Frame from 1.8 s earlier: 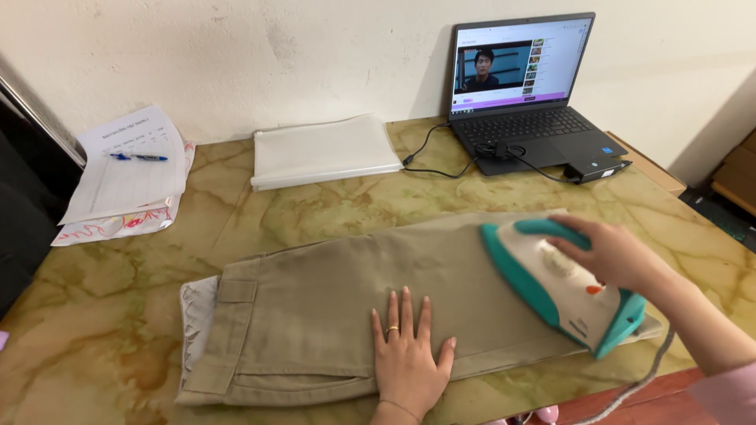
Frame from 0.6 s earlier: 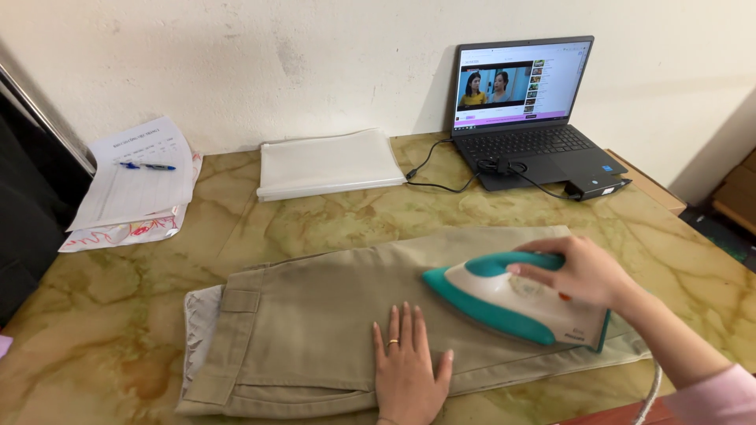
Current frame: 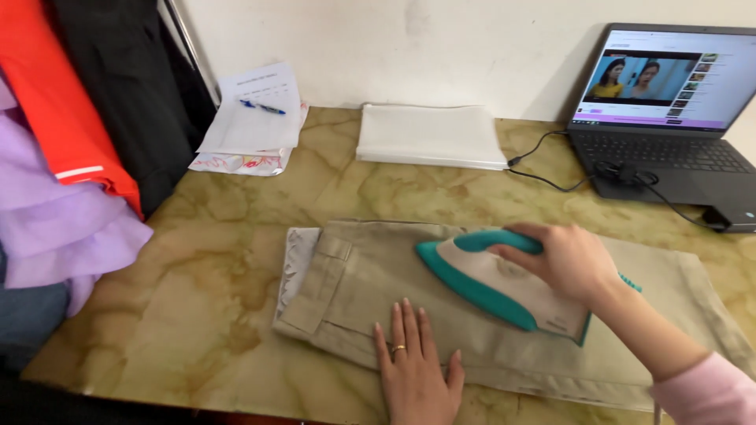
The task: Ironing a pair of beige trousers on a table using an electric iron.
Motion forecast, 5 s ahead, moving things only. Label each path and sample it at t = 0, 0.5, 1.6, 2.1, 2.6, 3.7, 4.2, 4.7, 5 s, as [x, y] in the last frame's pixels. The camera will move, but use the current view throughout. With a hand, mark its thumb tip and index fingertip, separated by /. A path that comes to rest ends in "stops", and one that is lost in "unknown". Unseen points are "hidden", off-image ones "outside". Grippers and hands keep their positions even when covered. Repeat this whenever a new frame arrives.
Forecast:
teal and white electric iron: [510, 281] [494, 313] [459, 267] [439, 263] [433, 327] [358, 241] [355, 247] [347, 252] [358, 288]
left hand: [461, 355]/[420, 311] [464, 350]/[407, 311] [419, 347]/[367, 311] [418, 346]/[367, 311] [335, 345]/[297, 317] [343, 316]/[307, 287] [338, 316]/[299, 287] [323, 325]/[282, 289] [314, 309]/[272, 286]
right hand: [495, 252]/[509, 233] [488, 295]/[492, 266] [446, 245]/[457, 223] [422, 233]/[440, 218] [428, 310]/[423, 282] [346, 223]/[362, 200] [334, 220]/[353, 212] [328, 234]/[342, 213] [330, 264]/[342, 248]

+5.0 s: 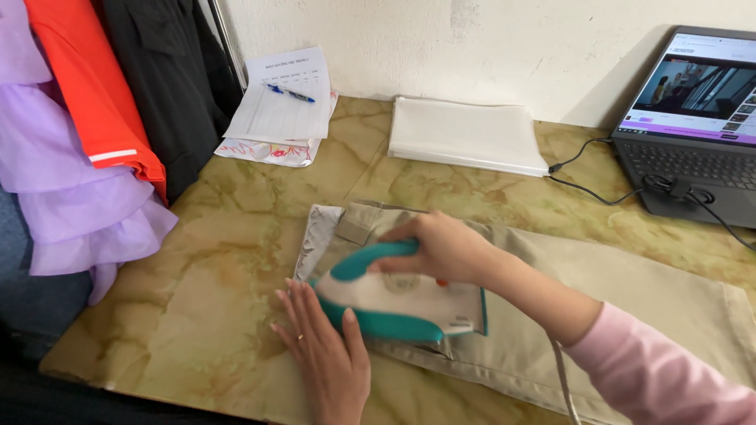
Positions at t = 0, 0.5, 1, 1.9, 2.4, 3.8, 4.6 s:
teal and white electric iron: [399, 297] [393, 257] [464, 277] [510, 303] [507, 287] [472, 277] [550, 368]
left hand: [347, 315]/[304, 287] [370, 311]/[320, 289] [369, 313]/[334, 284] [399, 318]/[382, 288] [451, 334]/[422, 290] [455, 341]/[413, 297] [453, 342]/[415, 300]
right hand: [372, 270]/[381, 252] [374, 231]/[387, 221] [453, 249]/[463, 235] [499, 278]/[501, 270] [496, 254]/[513, 237] [456, 251]/[467, 240] [544, 345]/[534, 309]

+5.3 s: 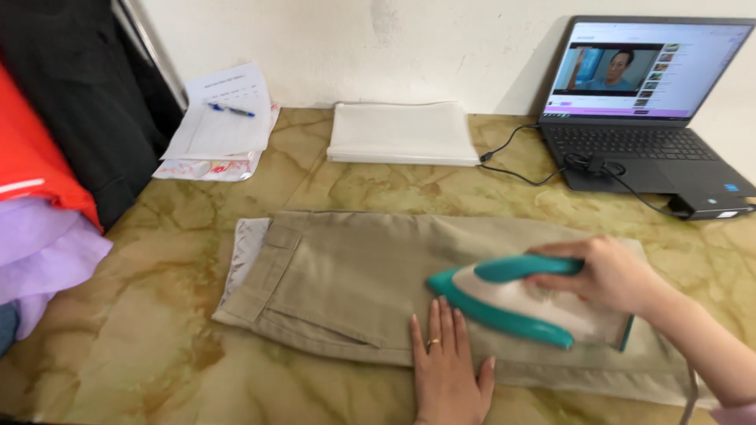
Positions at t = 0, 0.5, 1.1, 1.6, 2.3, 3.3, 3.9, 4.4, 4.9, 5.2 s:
teal and white electric iron: [529, 300] [557, 265] [615, 374] [618, 328] [600, 310] [655, 398] [687, 322] [713, 329] outside outside
left hand: [493, 359]/[456, 309] [491, 367]/[456, 313] [485, 380]/[454, 321] [485, 376]/[453, 321] [503, 372]/[467, 317] [512, 392]/[494, 322] [554, 396]/[526, 332] [553, 395]/[527, 332] [550, 391]/[525, 330] [549, 380]/[525, 323]
right hand: [533, 283]/[529, 263] [546, 228]/[564, 220] [622, 374]/[604, 329] [615, 304]/[607, 277] [598, 283]/[594, 268] [641, 399]/[630, 358] [662, 301]/[664, 282] [690, 299]/[699, 281] outside outside

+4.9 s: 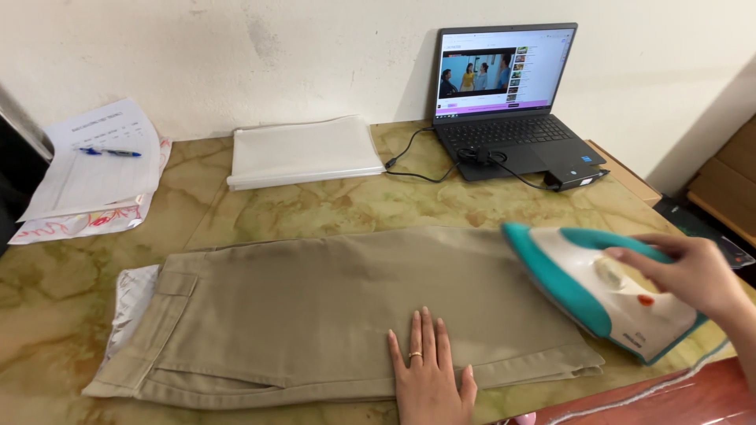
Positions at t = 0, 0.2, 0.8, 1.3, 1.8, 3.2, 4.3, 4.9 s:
teal and white electric iron: [607, 289] [650, 246] [706, 257] [631, 264] stops
beige trousers: [348, 316] [348, 316] [348, 316] [348, 316] [371, 299] [338, 301] [334, 299] [331, 294]
left hand: [471, 370]/[439, 319] [469, 360]/[439, 313] [445, 341]/[434, 307] [199, 241]/[194, 227] [225, 249]/[209, 263] [175, 402]/[162, 362] [353, 303]/[331, 267] [211, 334]/[180, 320]
right hand: [613, 253]/[627, 250] [684, 219]/[689, 233] [733, 296]/[744, 298] [608, 242]/[604, 234] [496, 225]/[499, 218] [560, 300]/[545, 283] [399, 271]/[396, 243] [515, 288]/[522, 258]

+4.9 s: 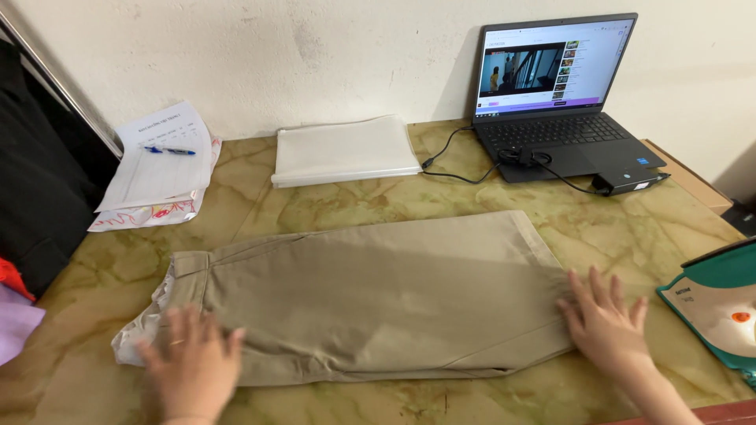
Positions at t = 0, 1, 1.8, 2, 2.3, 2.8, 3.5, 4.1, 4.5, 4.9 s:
teal and white electric iron: [718, 307] [718, 307] outside [688, 364] [534, 312] [390, 282] [461, 261] [456, 258] [467, 314] [463, 258]
left hand: [251, 332]/[224, 316] [479, 319]/[467, 285] [633, 387]/[636, 364] [692, 387]/[674, 364] [542, 319]/[528, 314] [382, 274]/[374, 269] [461, 250]/[452, 238] [458, 238]/[442, 229] [442, 302]/[433, 293] [463, 234]/[446, 227]
right hand: [558, 306]/[567, 273] [563, 340]/[559, 321] outside [682, 370]/[687, 363] [544, 337]/[525, 296] [572, 330]/[565, 306] [582, 332]/[574, 304] stops

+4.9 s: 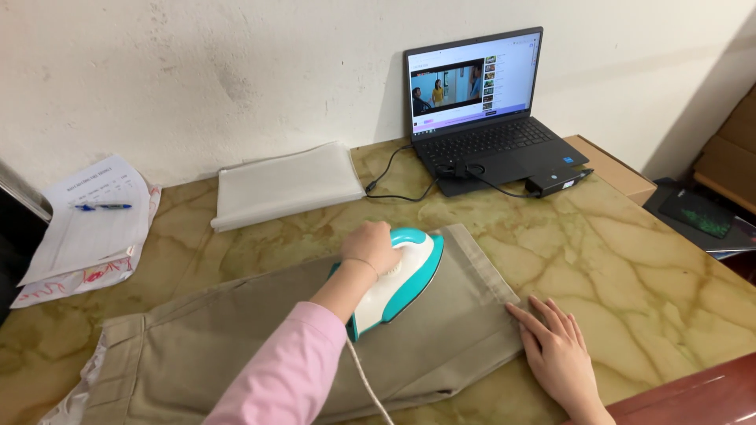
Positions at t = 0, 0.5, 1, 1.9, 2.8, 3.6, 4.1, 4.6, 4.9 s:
teal and white electric iron: [393, 277] [420, 306] [434, 290] [396, 314] [379, 290] [377, 300] [378, 289] [387, 305] [394, 316]
left hand: [401, 251]/[386, 245] [428, 287]/[414, 279] [442, 274]/[429, 261] [395, 291]/[391, 279] [391, 264]/[371, 261] [384, 282]/[378, 273] [388, 261]/[371, 259] [397, 279]/[383, 272] [395, 296]/[390, 289]
right hand: [525, 331]/[511, 307] [525, 330]/[524, 295] [526, 329]/[528, 292] [525, 330]/[522, 295] [526, 328]/[519, 294] stops

